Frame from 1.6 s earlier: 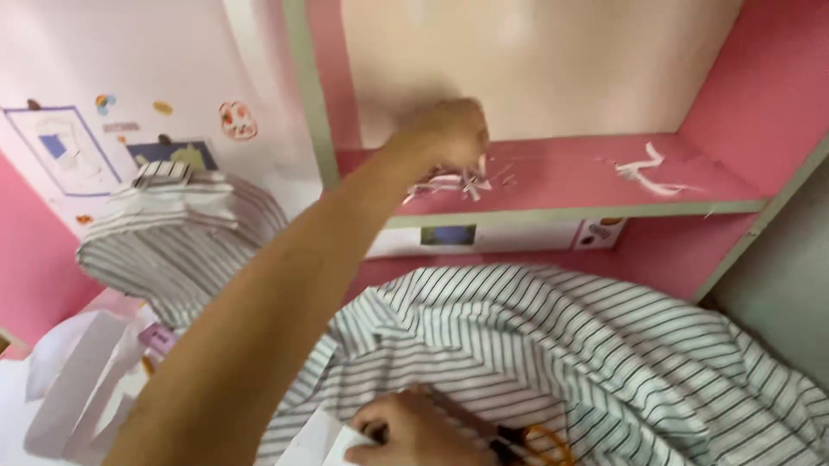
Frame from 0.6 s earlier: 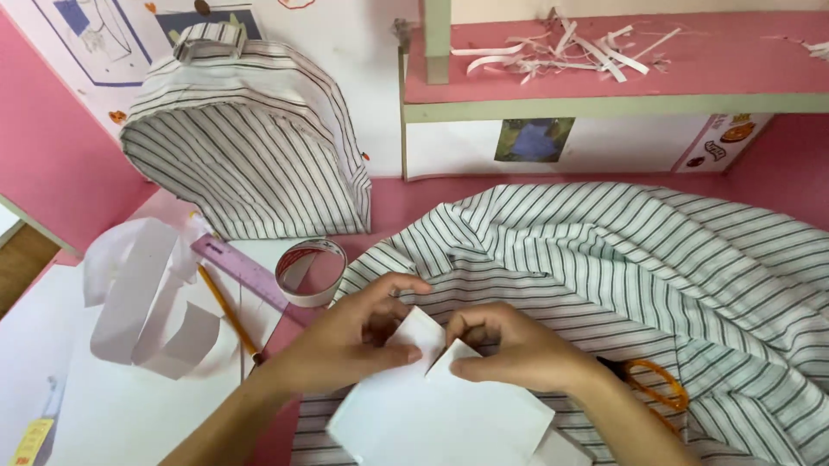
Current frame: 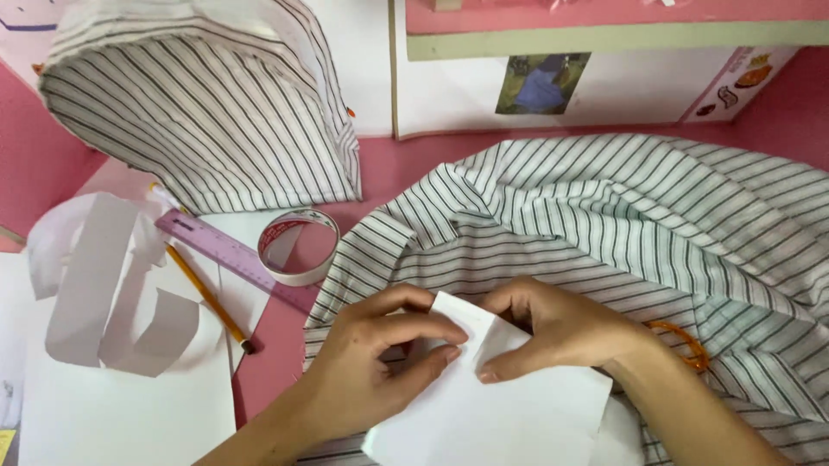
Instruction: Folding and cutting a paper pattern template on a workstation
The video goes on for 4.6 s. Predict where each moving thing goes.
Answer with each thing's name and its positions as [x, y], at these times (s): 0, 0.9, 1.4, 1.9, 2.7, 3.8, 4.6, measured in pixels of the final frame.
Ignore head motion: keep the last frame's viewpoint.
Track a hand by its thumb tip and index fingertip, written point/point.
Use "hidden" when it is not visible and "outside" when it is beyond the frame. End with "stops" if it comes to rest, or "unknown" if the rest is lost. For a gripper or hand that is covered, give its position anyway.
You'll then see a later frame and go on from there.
white paper pattern template: [499, 412] [490, 400] [487, 410] [487, 412] [484, 412] [473, 406] [474, 418]
left hand: [456, 351]/[465, 340] [436, 331]/[449, 319] [430, 333]/[445, 329] [436, 335]/[443, 336] [434, 335]/[435, 339] [423, 308]/[392, 318] [433, 363]/[396, 363]
right hand: [482, 379]/[471, 354] [480, 355]/[455, 301] [477, 361]/[453, 301] [474, 364]/[451, 312] [474, 363]/[447, 303] [474, 367]/[439, 323] [466, 313]/[457, 322]

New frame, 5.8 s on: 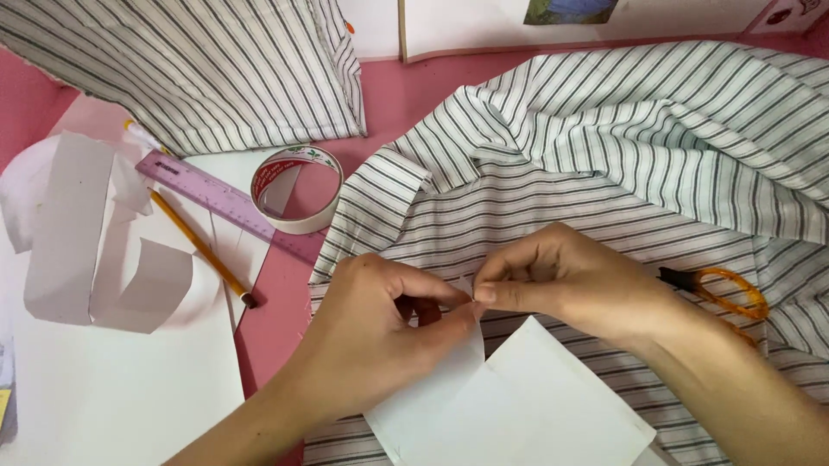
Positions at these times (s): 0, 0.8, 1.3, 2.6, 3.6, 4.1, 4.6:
white paper pattern template: [512, 412] [509, 417] [510, 419] [516, 357] [518, 375] [518, 384] [491, 366]
left hand: [469, 311]/[483, 327] [453, 318]/[441, 351] [461, 319]/[464, 342] [456, 275]/[452, 287] [461, 285]/[470, 273] [393, 206]/[378, 248] [415, 209]/[433, 251]
right hand: [475, 299]/[469, 312] [467, 303]/[460, 316] [467, 303]/[464, 318] [524, 206]/[485, 229] [486, 306]/[444, 241] [478, 317]/[437, 248] [477, 275]/[457, 219]

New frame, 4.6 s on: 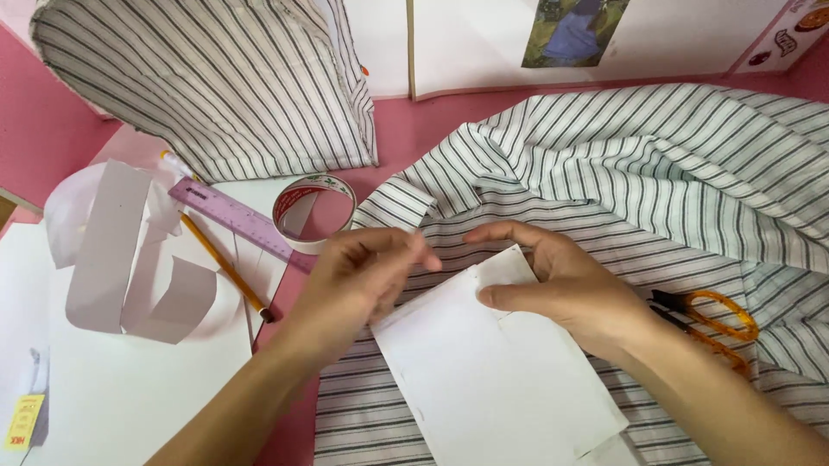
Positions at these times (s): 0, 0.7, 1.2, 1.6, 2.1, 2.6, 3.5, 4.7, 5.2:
white paper pattern template: [492, 382] [505, 400] [510, 398] [504, 397] [503, 395] [507, 394] [503, 395] [464, 359] [465, 383]
left hand: [423, 234]/[438, 272] [441, 306]/[430, 323] [447, 303]/[430, 327] [449, 309]/[434, 326] [444, 311]/[430, 330] [448, 308]/[428, 331] [444, 295]/[448, 303] [422, 255]/[387, 282] [458, 288]/[458, 268]
right hand: [479, 295]/[461, 243] [472, 312]/[454, 261] [481, 301]/[456, 251] [477, 300]/[455, 247] [478, 300]/[456, 251] [478, 296]/[458, 248] [476, 292]/[456, 244] [506, 231]/[486, 217] [471, 304]/[465, 295]

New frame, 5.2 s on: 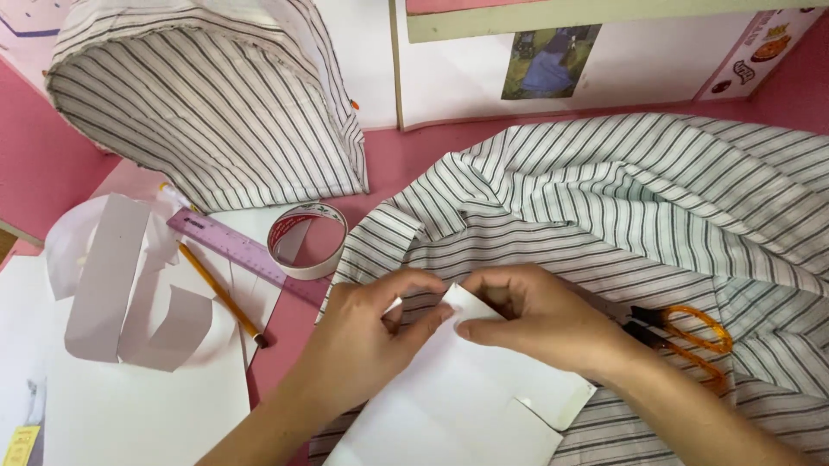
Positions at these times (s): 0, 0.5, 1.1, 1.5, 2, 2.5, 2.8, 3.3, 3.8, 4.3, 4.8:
white paper pattern template: [453, 408] [453, 418] [444, 428] [438, 430] [438, 434] [438, 431] [438, 432] [437, 434] [422, 412] [422, 393] [425, 361]
thin white tape backing strip: hidden hidden hidden hidden hidden hidden hidden hidden [382, 313] [262, 311] [208, 291]
left hand: [445, 314]/[444, 295] [425, 322]/[425, 334] [423, 327]/[426, 332] [426, 324]/[429, 329] [436, 316]/[433, 328] [425, 322]/[426, 330] [435, 319]/[439, 327] [432, 316]/[432, 330] [390, 270]/[387, 282] [219, 214]/[199, 241] [103, 213]/[94, 232]
right hand: [458, 329]/[452, 321] [463, 336]/[449, 331] [456, 338]/[449, 338] [455, 340]/[450, 336] [455, 344]/[445, 336] [453, 342]/[444, 336] [455, 344]/[455, 337] [452, 346]/[451, 336] [448, 337]/[442, 327] [466, 309]/[464, 303] [478, 285]/[473, 269]

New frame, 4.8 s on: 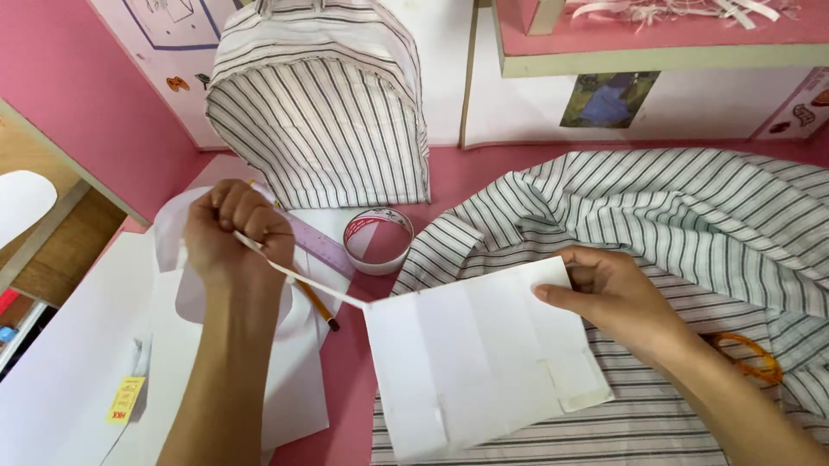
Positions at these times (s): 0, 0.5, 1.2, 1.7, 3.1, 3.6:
white paper pattern template: [482, 356] [484, 344] [493, 329] [499, 325] [510, 322] [511, 321]
thin white tape backing strip: [295, 274] [235, 280] [331, 337] [331, 340] [333, 380] [350, 412]
left hand: [225, 200]/[216, 215] [191, 194]/[179, 209] [390, 286]/[394, 282] [382, 284]/[396, 283] [396, 335]/[381, 343] [401, 344]/[377, 351]
right hand: [537, 292]/[532, 277] [538, 290]/[532, 275] [547, 277]/[545, 257] [551, 275]/[546, 258] [559, 271]/[556, 253] [557, 271]/[555, 257]

